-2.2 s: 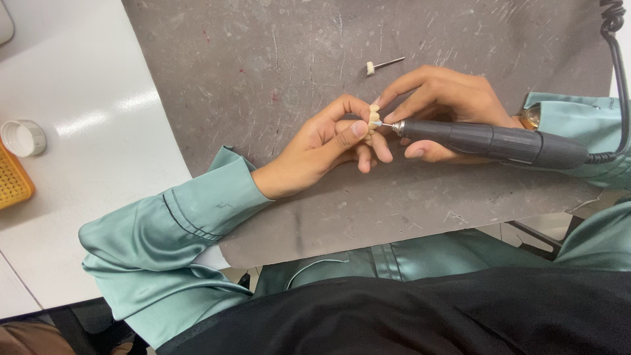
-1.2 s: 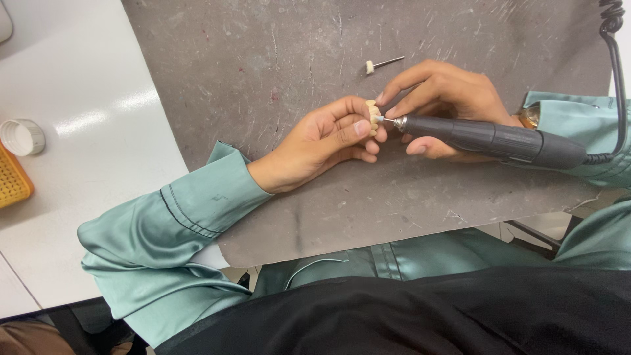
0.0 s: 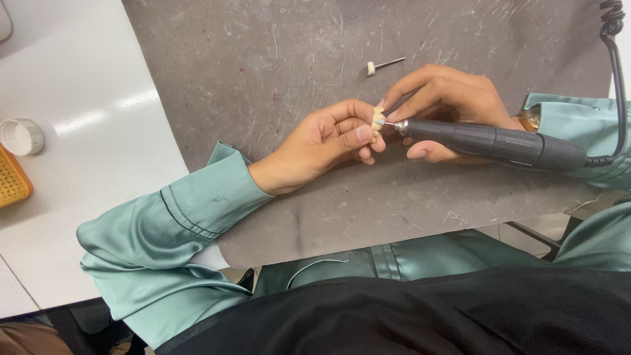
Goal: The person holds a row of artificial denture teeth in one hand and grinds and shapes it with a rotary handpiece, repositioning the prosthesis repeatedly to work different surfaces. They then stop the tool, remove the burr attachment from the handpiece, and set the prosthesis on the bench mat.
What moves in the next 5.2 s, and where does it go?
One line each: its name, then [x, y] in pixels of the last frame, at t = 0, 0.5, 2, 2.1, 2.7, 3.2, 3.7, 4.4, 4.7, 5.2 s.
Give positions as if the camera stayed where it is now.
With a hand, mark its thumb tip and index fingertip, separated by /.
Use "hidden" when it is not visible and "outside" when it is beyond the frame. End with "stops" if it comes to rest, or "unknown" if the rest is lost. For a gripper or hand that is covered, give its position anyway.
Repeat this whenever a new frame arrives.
row of ivory denture teeth: [378, 120] [378, 121] [374, 122] [374, 122] [375, 124] [373, 127] [365, 132] [330, 140] [318, 155] [323, 159]
dark gray rotary handpiece: [492, 142] [491, 144] [491, 145] [490, 149] [490, 150] [486, 151] [474, 158] [449, 146] [440, 148] [446, 147]
left hand: [365, 132]/[379, 125] [366, 133]/[376, 128] [366, 131]/[378, 122] [366, 132]/[378, 123] [367, 130]/[379, 123] [362, 128]/[373, 125] [355, 131]/[364, 129] [327, 144]/[344, 132] [322, 157]/[328, 155] [329, 167]/[326, 155]
right hand: [409, 155]/[401, 119] [410, 159]/[400, 121] [413, 164]/[401, 120] [412, 169]/[400, 123] [414, 173]/[401, 128] [411, 175]/[396, 132] [400, 182]/[382, 140] [376, 167]/[360, 128] [367, 170]/[352, 130] [373, 173]/[356, 132]

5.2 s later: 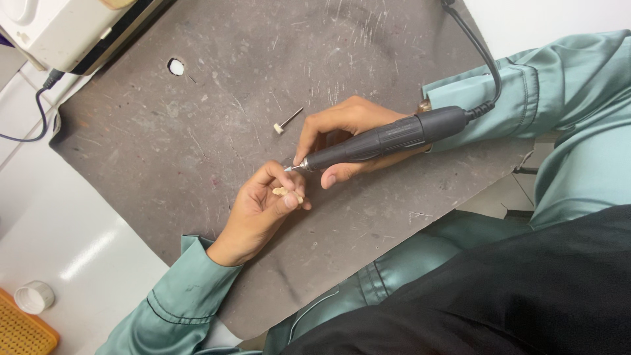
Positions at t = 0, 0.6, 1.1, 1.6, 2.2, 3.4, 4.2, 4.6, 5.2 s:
row of ivory denture teeth: [288, 193] [311, 192] [313, 193] [336, 218] [319, 192] [316, 180] [312, 172] [310, 166] [311, 166]
dark gray rotary handpiece: [385, 140] [394, 129] [404, 106] [407, 127] [405, 130] [400, 114] [405, 114] [401, 110] [403, 115]
left hand: [295, 198]/[290, 189] [306, 195]/[298, 184] [319, 199]/[308, 195] [329, 224]/[325, 213] [315, 201]/[308, 186] [310, 190]/[307, 170] [309, 182]/[300, 162] [310, 175]/[308, 155] [309, 175]/[301, 156]
right hand: [329, 190]/[304, 160] [336, 178]/[316, 157] [354, 168]/[343, 166] [365, 199]/[347, 198] [360, 194]/[348, 192] [354, 173]/[334, 178] [358, 159]/[339, 144] [357, 158]/[344, 152] [354, 161]/[345, 153]

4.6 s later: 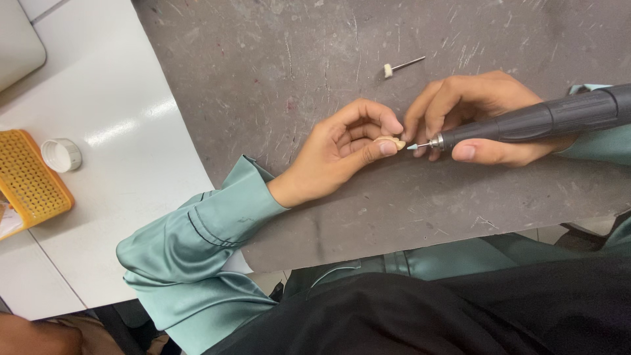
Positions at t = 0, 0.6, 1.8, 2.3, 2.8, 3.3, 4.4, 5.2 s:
row of ivory denture teeth: [391, 141] [392, 142] [394, 140] [395, 141] [392, 143] [394, 178] [403, 162] [401, 158]
dark gray rotary handpiece: [540, 120] [533, 126] [530, 121] [529, 124] [528, 122] [541, 110] [561, 94] [561, 88]
left hand: [388, 151]/[394, 128] [386, 151]/[387, 127] [386, 146]/[384, 129] [386, 145]/[384, 130] [390, 152]/[391, 126] [397, 189]/[407, 177] [394, 167]/[396, 159] [391, 157]/[404, 155]
right hand: [456, 153]/[437, 141] [445, 155]/[435, 141] [447, 149]/[434, 137] [444, 157]/[429, 137] [448, 155]/[433, 141] [459, 144]/[435, 137] [472, 126]/[430, 128] [455, 118]/[430, 116]

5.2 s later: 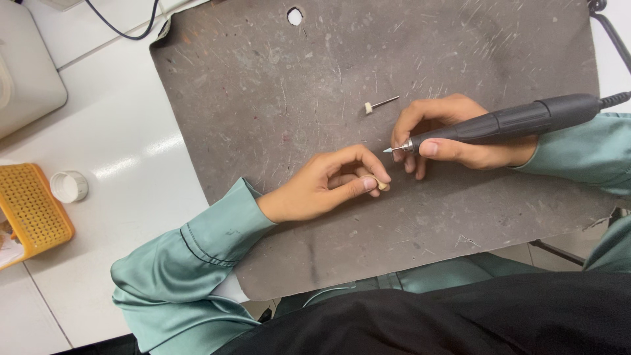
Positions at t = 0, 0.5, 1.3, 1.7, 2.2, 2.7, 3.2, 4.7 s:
row of ivory denture teeth: [381, 184] [381, 184] [380, 191] [379, 191] [379, 188] [377, 184] [377, 179] [377, 162]
dark gray rotary handpiece: [504, 123] [503, 124] [501, 143] [500, 141] [499, 140] [500, 139] [502, 134] [501, 124]
left hand: [372, 184]/[383, 182] [372, 185]/[383, 182] [374, 193]/[380, 182] [375, 195]/[379, 186] [373, 193]/[379, 184] [372, 191]/[380, 180] [371, 186]/[379, 177] [362, 162]/[372, 156]
right hand: [423, 148]/[403, 148] [421, 151]/[403, 152] [428, 193]/[418, 185] [425, 193]/[416, 183] [425, 189]/[416, 179] [425, 189]/[416, 181] [427, 177]/[417, 175] [429, 150]/[412, 154]

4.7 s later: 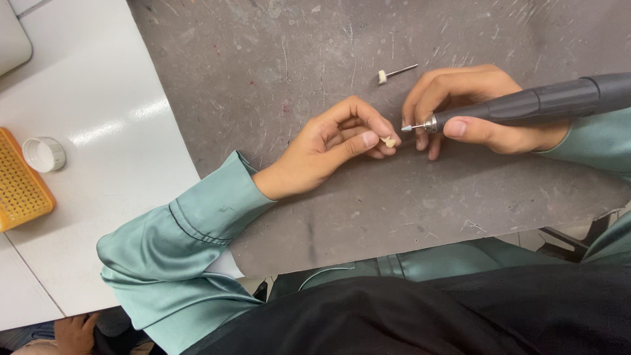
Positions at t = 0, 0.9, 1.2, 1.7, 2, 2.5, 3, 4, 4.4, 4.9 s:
dark gray rotary handpiece: [534, 105] [535, 116] [537, 110] [527, 121] [522, 125] [520, 126] [519, 131] stops
left hand: [371, 140]/[383, 133] [375, 148]/[370, 129] [382, 164]/[379, 138] [380, 158]/[378, 139] [381, 151]/[379, 132] [382, 152]/[384, 129] [386, 154]/[385, 132] stops
right hand: [448, 130]/[426, 133] [456, 136]/[428, 128] [461, 133]/[436, 128] [442, 148]/[426, 137] [433, 143]/[423, 133] [431, 147]/[420, 131] stops

